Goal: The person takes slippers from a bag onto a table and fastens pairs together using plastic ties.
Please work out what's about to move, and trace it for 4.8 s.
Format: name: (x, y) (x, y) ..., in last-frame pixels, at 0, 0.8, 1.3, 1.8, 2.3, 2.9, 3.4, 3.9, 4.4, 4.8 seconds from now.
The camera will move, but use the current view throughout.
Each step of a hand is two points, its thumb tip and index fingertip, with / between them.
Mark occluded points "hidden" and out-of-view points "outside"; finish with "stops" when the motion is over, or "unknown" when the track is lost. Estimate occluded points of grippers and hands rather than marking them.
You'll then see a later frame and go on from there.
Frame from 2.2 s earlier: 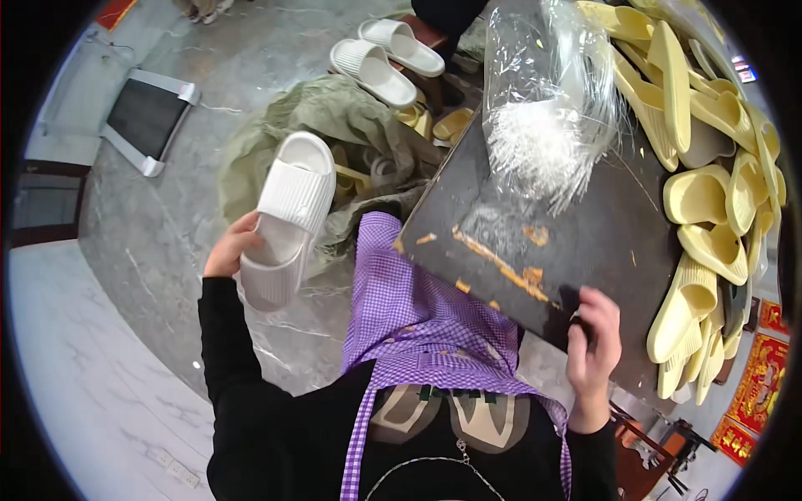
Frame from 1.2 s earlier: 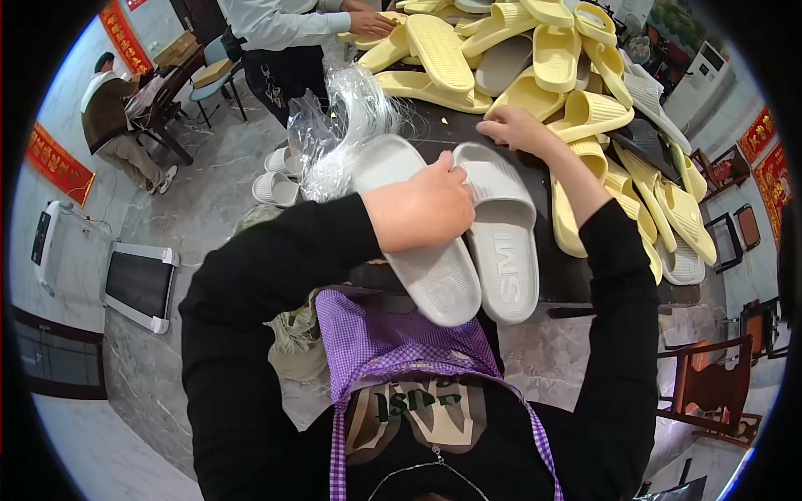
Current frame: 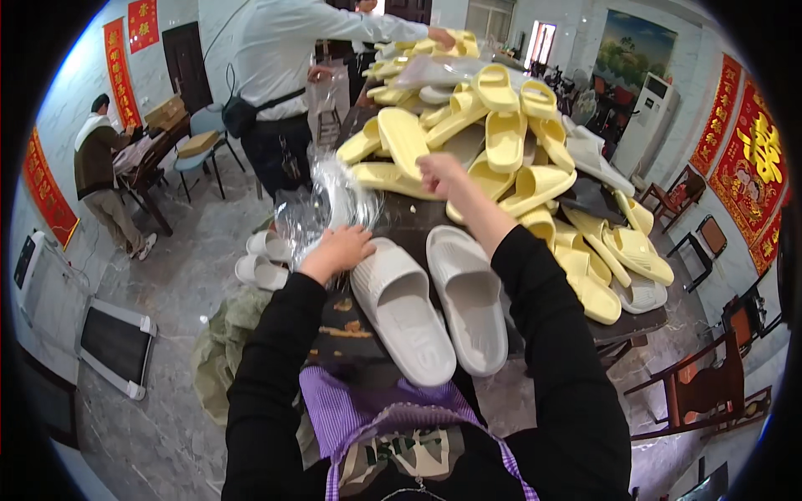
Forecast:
thin clear plastic tie: (403, 173) (445, 264) (441, 303) (484, 326) (445, 294) (461, 311) (477, 284) (470, 294) (462, 297) (461, 280)
left hand: (371, 251)/(368, 238) (433, 252)/(439, 253) (423, 262)/(434, 266) (414, 273)/(425, 277) (341, 276)/(354, 275) (396, 343)/(404, 346) (464, 288)/(469, 290) (457, 281)/(460, 285) (427, 287)/(430, 274) (421, 235)/(423, 222)
right hand: (415, 160)/(423, 163) (460, 267)/(462, 272) (450, 343)/(453, 346) (531, 353)/(533, 354) (528, 295)/(528, 297) (524, 265)/(517, 267) (487, 287)/(488, 284) (483, 315)/(481, 311) (497, 310)/(502, 311) (472, 286)/(479, 287)

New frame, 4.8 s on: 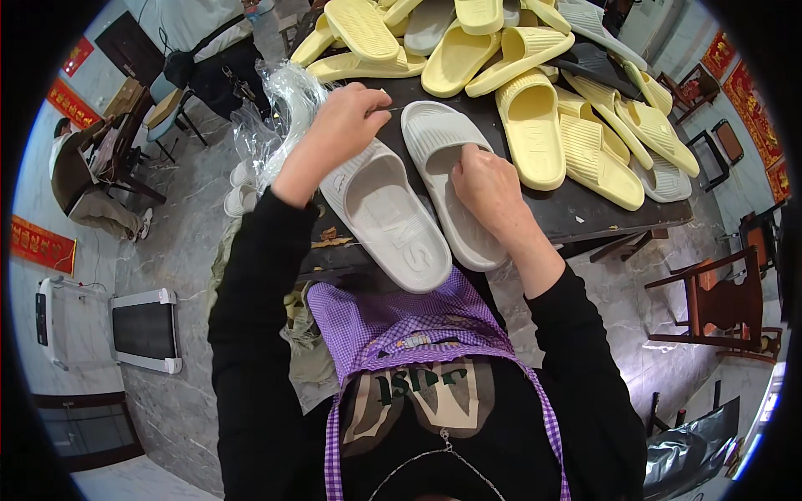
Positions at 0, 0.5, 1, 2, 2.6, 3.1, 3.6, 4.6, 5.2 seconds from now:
light gray slide slipper: (455, 184) (460, 181) (471, 178) (473, 174) (473, 186) stops
thin clear plastic tie: (449, 160) (450, 149) (454, 166) (461, 198) (416, 127) (418, 139) (487, 173) (418, 141) (421, 145)
left hand: (385, 114)/(387, 100) (416, 123)/(417, 127) (413, 133)/(422, 141) (405, 143)/(404, 139) (398, 128)/(396, 125) (396, 133)/(395, 129) (400, 128)/(397, 124) (425, 147)/(421, 140) (433, 151)/(435, 152)
right hand: (462, 166)/(472, 166) (463, 165)/(475, 167) (477, 157)/(486, 160) (462, 155)/(467, 159) (495, 149)/(492, 151) (538, 166)/(526, 153) (525, 191)/(516, 188) (410, 125)/(409, 126) (414, 127)/(411, 129)

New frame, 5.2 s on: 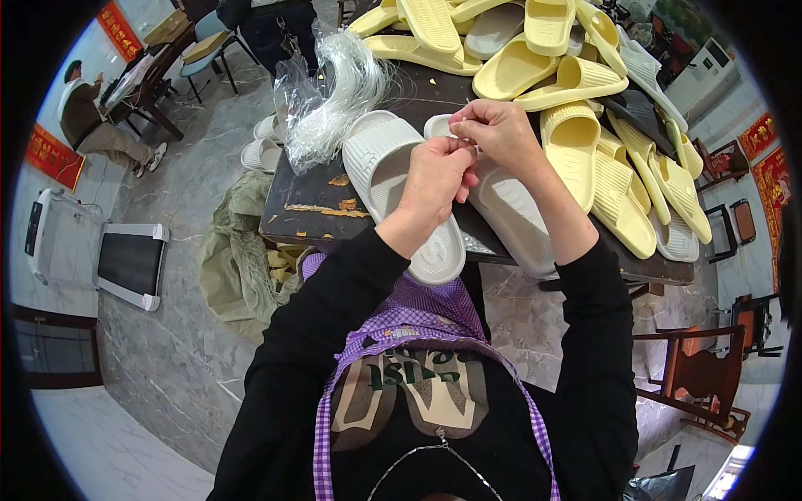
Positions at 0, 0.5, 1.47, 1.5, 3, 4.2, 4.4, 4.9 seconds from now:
light gray slide slipper: (400, 197) (400, 197) (383, 164) (387, 162) (399, 157) (416, 165) (411, 174) (410, 179)
light gray slide slipper: (497, 200) (497, 200) (442, 248) (444, 247) (436, 233) (452, 214) (452, 221) (452, 226)
thin clear plastic tie: (461, 142) (419, 151) hidden hidden hidden (480, 115) (474, 116) (467, 116)
left hand: (472, 151)/(473, 152) (411, 173)/(415, 180) (423, 142)/(429, 131) (426, 141)/(431, 132) (470, 144)/(474, 146) (475, 123)/(472, 117) (469, 130)/(464, 125) (463, 134)/(460, 131)
right hand: (459, 122)/(456, 124) (456, 116)/(452, 114) (449, 132)/(450, 134) (452, 133)/(453, 135) (462, 144)/(462, 140) (486, 112)/(488, 111) (481, 114)/(483, 113) (478, 119)/(478, 117)

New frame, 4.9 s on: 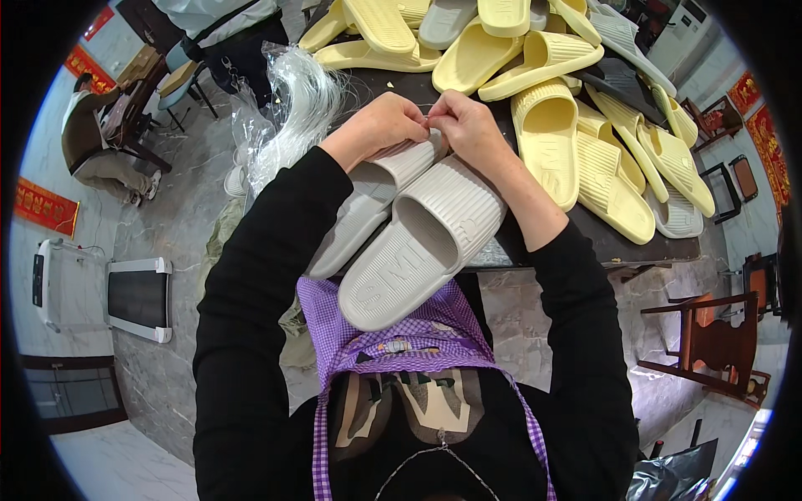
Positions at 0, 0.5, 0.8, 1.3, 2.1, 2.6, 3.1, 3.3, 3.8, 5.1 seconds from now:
light gray slide slipper: (422, 240) (421, 241) (422, 241) (421, 242) (422, 244) (421, 242) (415, 245) (415, 255) (422, 248) (427, 248)
thin clear plastic tie: (426, 118) (436, 128) (436, 128) (438, 128) (438, 135) (442, 131) (441, 130) (441, 129) (441, 128) (435, 126)
right hand: (437, 119)/(437, 116) (448, 130)/(451, 132) (450, 130)/(453, 131) (448, 128)/(452, 130) (446, 137)/(449, 134) (453, 133)/(453, 133) (450, 131)/(452, 133) (451, 137)/(454, 137) (450, 126)/(451, 126) (443, 127)/(445, 123)

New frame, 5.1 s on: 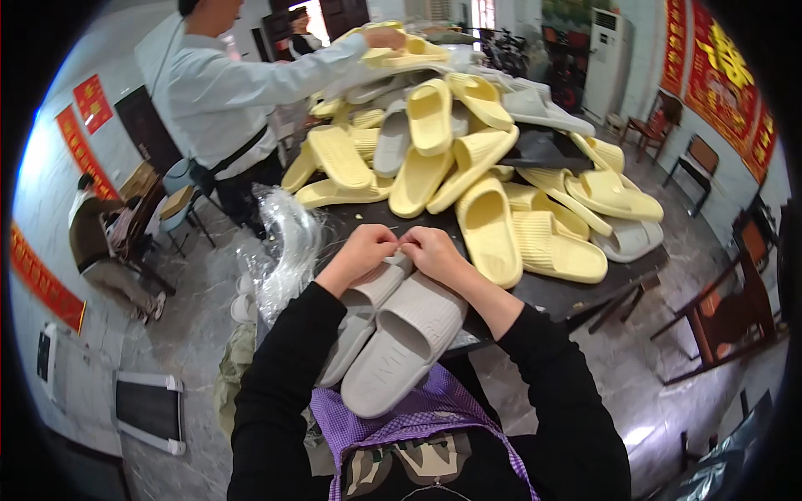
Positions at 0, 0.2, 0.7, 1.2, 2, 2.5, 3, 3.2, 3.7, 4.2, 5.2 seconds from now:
light gray slide slipper: (363, 309) (362, 310) (351, 307) (351, 307) (351, 307) (362, 321) (419, 98) (412, 107) stops
light gray slide slipper: (405, 342) (409, 339) (414, 343) (403, 332) (321, 316) (412, 313) (465, 96) (455, 119) stops
left hand: (395, 248)/(396, 248) (391, 246)/(391, 245) (378, 236)/(383, 219) (601, 255)/(558, 31) (225, 328)/(227, 281) (329, 358)/(327, 335) (351, 157)/(360, 166) (288, 167)/(303, 166) (201, 260)/(200, 256) (243, 391)/(243, 389) (313, 370)/(305, 375)
right hand: (406, 245)/(407, 241) (410, 245)/(408, 240) (428, 254)/(427, 252) (464, 274)/(460, 269) (429, 404)/(420, 397) (430, 382)/(417, 364) (484, 149)/(474, 156) (369, 307)/(359, 299) (292, 433)/(304, 426) (339, 370)/(342, 371) (368, 359)/(376, 360)

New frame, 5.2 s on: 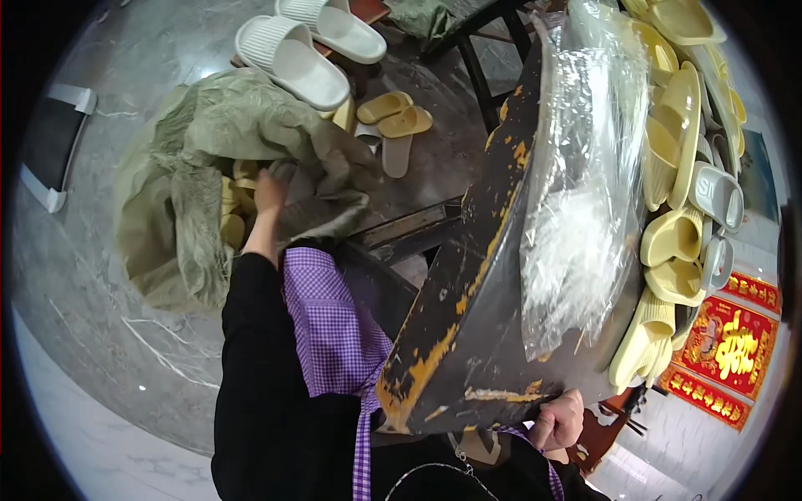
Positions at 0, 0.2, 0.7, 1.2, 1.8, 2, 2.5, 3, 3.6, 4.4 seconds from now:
light gray slide slipper: (296, 187) (249, 189) (321, 171) (629, 335) (641, 403) (622, 376) (577, 365) stops
light gray slide slipper: (283, 177) (217, 188) (106, 345) (656, 401) (638, 380) stops
thin clear plastic tie: hidden hidden hidden hidden hidden hidden (627, 153) (632, 197) (729, 324) (614, 391)
left hand: (290, 179)/(273, 177) (204, 202)/(190, 202) (73, 421)/(47, 382) (625, 358)/(624, 324) (689, 260)/(678, 239) (682, 331)/(671, 288) (610, 366)/(636, 332) (596, 207)/(594, 180) (641, 222)/(647, 186) (614, 410)/(628, 399)
right hand: (543, 409)/(546, 411) (542, 409)/(544, 413) (575, 409)/(591, 390) (633, 362)/(632, 349) (705, 367)/(708, 347) (697, 329)/(696, 304) (638, 166)/(632, 164) (654, 202)/(651, 206) (715, 323)/(714, 321) (618, 370)/(613, 374)

